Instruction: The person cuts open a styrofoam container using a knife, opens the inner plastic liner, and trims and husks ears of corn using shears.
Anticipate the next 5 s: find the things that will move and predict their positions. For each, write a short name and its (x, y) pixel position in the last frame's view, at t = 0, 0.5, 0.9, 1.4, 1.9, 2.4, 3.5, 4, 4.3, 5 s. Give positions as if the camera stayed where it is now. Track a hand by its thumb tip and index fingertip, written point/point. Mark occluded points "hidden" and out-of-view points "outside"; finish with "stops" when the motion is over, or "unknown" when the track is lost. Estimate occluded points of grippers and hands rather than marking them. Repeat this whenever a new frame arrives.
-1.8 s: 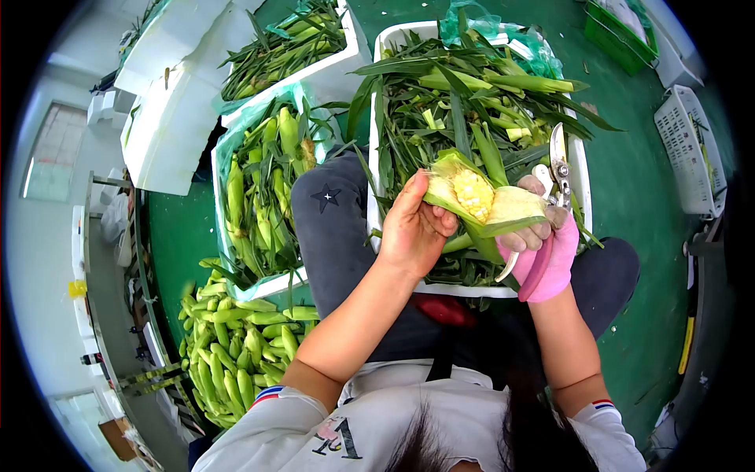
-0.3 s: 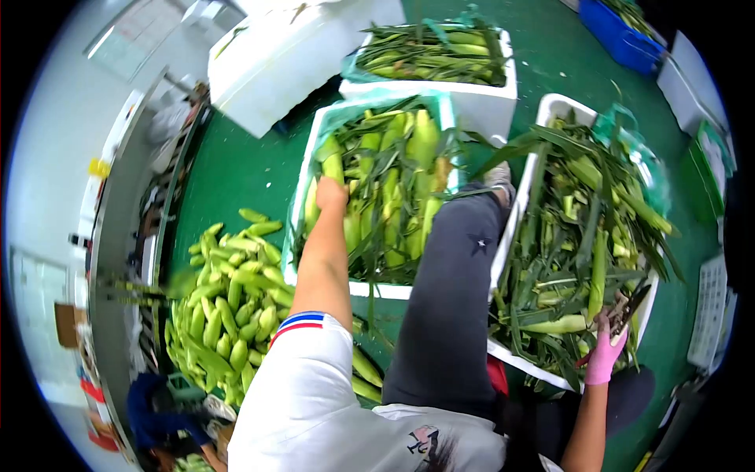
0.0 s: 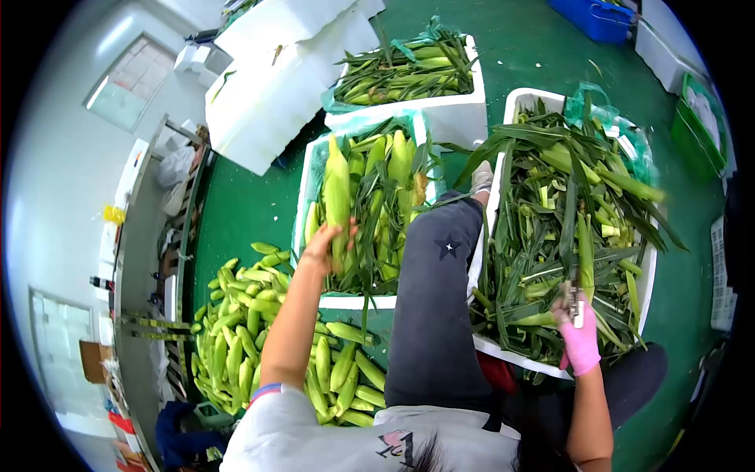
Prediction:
pruning shears with pink handle: (576, 304) (587, 288) (626, 294) (628, 296) (610, 292) (644, 288) (593, 323) (585, 293) (580, 285) (592, 303)
ear of corn: (337, 201) (546, 279) (560, 248) (624, 277) (599, 239) (545, 210) (567, 312) (252, 357) hidden hidden
left hand: (341, 222)/(344, 216) (494, 319)/(498, 265) (522, 262)/(519, 218) (606, 248)/(614, 213) (576, 242)/(567, 233) (542, 227)/(523, 204) (520, 330)/(539, 287) (241, 352)/(255, 347) (281, 288)/(279, 284) (311, 251)/(311, 246)
right hand: (558, 314)/(566, 288) (567, 314)/(590, 272) (608, 308)/(630, 284) (604, 324)/(616, 287) (588, 313)/(596, 286) (623, 300)/(647, 272) (579, 353)/(577, 332) (603, 285)/(587, 279) (585, 284)/(573, 277) (571, 316)/(574, 290)

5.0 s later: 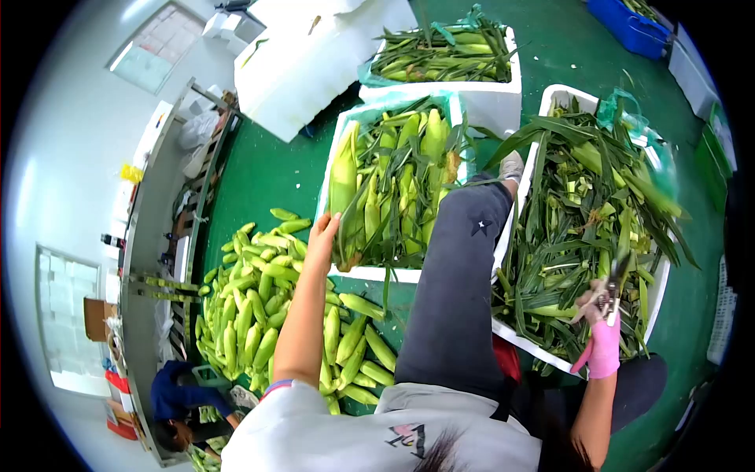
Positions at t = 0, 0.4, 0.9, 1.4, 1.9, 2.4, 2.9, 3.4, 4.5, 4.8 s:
pruning shears with pink handle: (610, 297) (595, 274) (613, 289) (639, 290) (611, 304) (615, 302) (610, 308) (633, 312) (574, 299) (586, 313)
ear of corn: (343, 185) (542, 232) (572, 258) (614, 265) (596, 240) (585, 258) (564, 270) (555, 214) hidden hidden
left hand: (340, 215)/(339, 211) (513, 279)/(509, 231) (560, 291)/(559, 254) (601, 240)/(647, 250) (612, 233)/(616, 234) (580, 294)/(589, 242) (569, 306)/(575, 256) (584, 231)/(569, 209) (255, 243)/(257, 239) (361, 217)/(351, 221)
right hand: (590, 307)/(594, 283) (569, 307)/(598, 258) (600, 310)/(601, 295) (622, 316)/(631, 286) (593, 325)/(607, 290) (593, 331)/(620, 283) (594, 331)/(596, 310) (608, 345)/(614, 304) (575, 296)/(568, 292) (587, 309)/(582, 301)

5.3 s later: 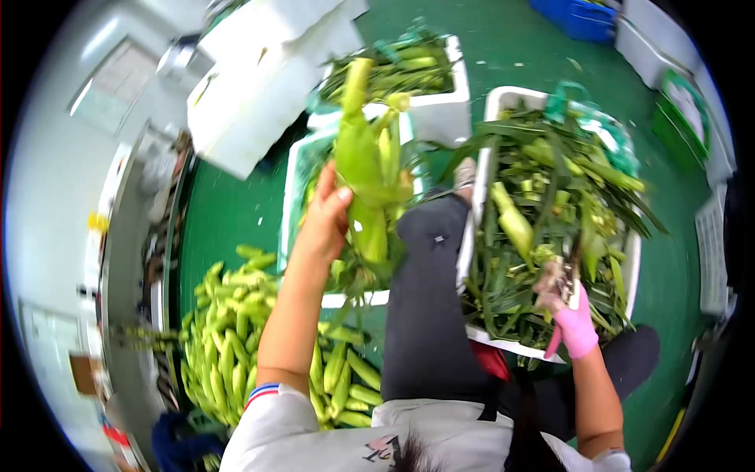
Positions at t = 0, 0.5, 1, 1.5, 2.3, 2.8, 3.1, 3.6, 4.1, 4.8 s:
pruning shears with pink handle: (570, 278) (609, 272) (605, 269) (589, 279) (643, 260) (592, 283) (599, 288) (597, 296) (640, 258) (599, 274)
ear of corn: (360, 171) (590, 266) (588, 255) (600, 261) (539, 234) (574, 272) (560, 281) (567, 289) (569, 341) (460, 300)
left hand: (348, 191)/(351, 164) (571, 289)/(569, 254) (565, 272)/(547, 245) (569, 252)/(581, 226) (524, 209)/(541, 203) (544, 299)/(545, 255) (536, 300)/(540, 270) (548, 304)/(542, 272) (539, 342)/(536, 326) (430, 285)/(467, 277)
right hand: (549, 300)/(550, 267) (595, 298)/(610, 255) (598, 289)/(597, 282) (579, 297)/(594, 262) (631, 272)/(648, 257) (578, 315)/(581, 276) (587, 321)/(584, 313) (585, 326)/(581, 311) (623, 269)/(612, 273) (596, 279)/(583, 283)

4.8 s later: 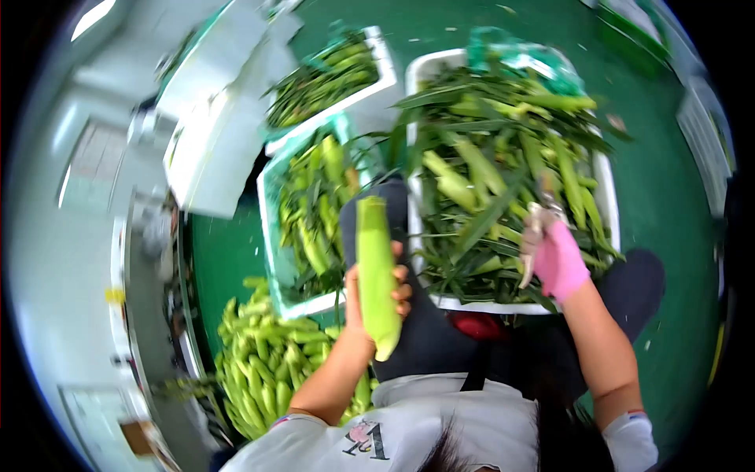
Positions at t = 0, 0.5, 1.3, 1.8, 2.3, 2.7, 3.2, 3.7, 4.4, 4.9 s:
pruning shears with pink handle: (546, 210) (521, 230) (483, 230) (514, 225) (559, 185) (526, 224) (529, 219) (524, 220) (541, 205) hidden
ear of corn: hidden (304, 261) (282, 214) (442, 219) (535, 212) (489, 217) (475, 182) (473, 197) (473, 240) (406, 284)
left hand: (358, 267)/(395, 250) (224, 380)/(233, 375) (301, 240)/(281, 225) (433, 256)/(437, 223) (484, 197)/(538, 172) (476, 181)/(496, 180) (488, 206)/(458, 182) (468, 221)/(454, 181) (467, 207)/(498, 227) (384, 256)/(415, 239)
right hand: (542, 216)/(531, 225) (536, 220)/(522, 213) (467, 259)/(479, 212) (503, 249)/(513, 214) (558, 219)/(537, 184) (513, 253)/(532, 205) (513, 250)/(526, 206) (511, 245)/(517, 235) (525, 238)/(523, 228) (548, 197)/(555, 184)

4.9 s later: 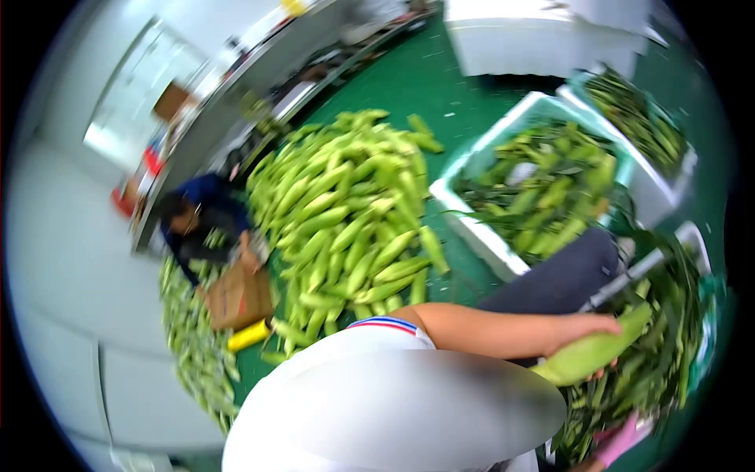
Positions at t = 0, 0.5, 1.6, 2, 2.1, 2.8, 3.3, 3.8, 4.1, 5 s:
pruning shears with pink handle: hidden hidden (629, 409) (647, 410) (650, 416) (646, 415) (647, 422) (633, 421) (646, 428) (635, 416)
ear of corn: hidden hidden (576, 135) (681, 324) (669, 362) (665, 349) (664, 414) (640, 350) (641, 347) (648, 350)
left hand: (613, 321)/(619, 333) (311, 161)/(316, 162) (570, 146)/(572, 150) (651, 341)/(680, 300) (638, 371)/(674, 338) (654, 343)/(667, 322) (668, 401)/(679, 409) (663, 328)/(662, 340) (659, 340)/(650, 347) (667, 333)/(651, 353)
right hand: (638, 409)/(642, 408) (641, 422)/(649, 420) (614, 405)/(640, 401) (632, 406)/(661, 401) (636, 413)/(661, 412) (631, 421)/(627, 418) (630, 427)/(648, 421) (626, 420)/(633, 414) (631, 422)/(645, 424) (623, 427)/(621, 410)

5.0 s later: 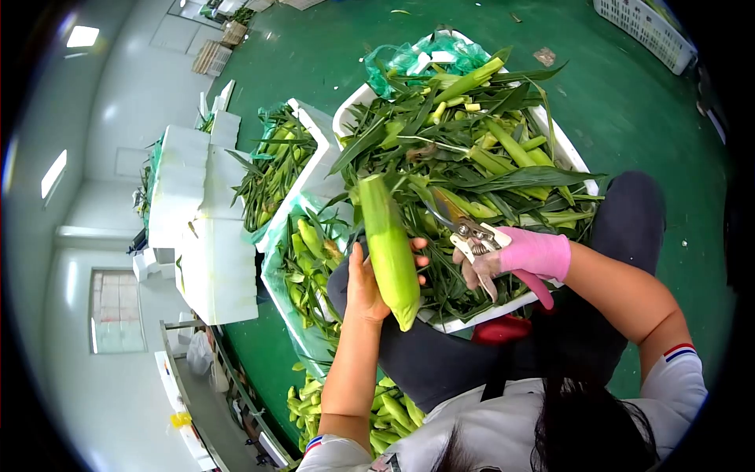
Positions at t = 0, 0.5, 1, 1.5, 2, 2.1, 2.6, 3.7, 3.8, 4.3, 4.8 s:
pruning shears with pink handle: (470, 234) (485, 215) (498, 206) (499, 197) (438, 230) (420, 235) (325, 428) (461, 265) (462, 260) (452, 245) (470, 203)
ear of corn: (389, 250) (423, 252) (445, 255) (449, 253) (392, 278) (381, 280) (307, 394) hidden hidden hidden hidden
ear of corn: hidden hidden hidden hidden hidden hidden hidden (298, 269) (297, 260) (269, 290) (400, 229)
left hand: (357, 244)/(404, 228) (413, 278)/(442, 239) (447, 278)/(431, 232) (447, 280)/(420, 250) (346, 289)/(366, 309) (338, 292)/(359, 309) (318, 404)/(327, 392) (309, 275)/(307, 285) (316, 269)/(313, 279) (278, 296)/(286, 287) (413, 298)/(378, 256)
right hand: (473, 267)/(462, 263) (484, 256)/(476, 246) (488, 249)/(475, 232) (484, 243)/(467, 222) (432, 260)/(411, 243) (419, 264)/(396, 248) (335, 426)/(310, 423) (457, 282)/(455, 265) (459, 277)/(456, 261) (449, 279)/(438, 246) (469, 242)/(462, 172)

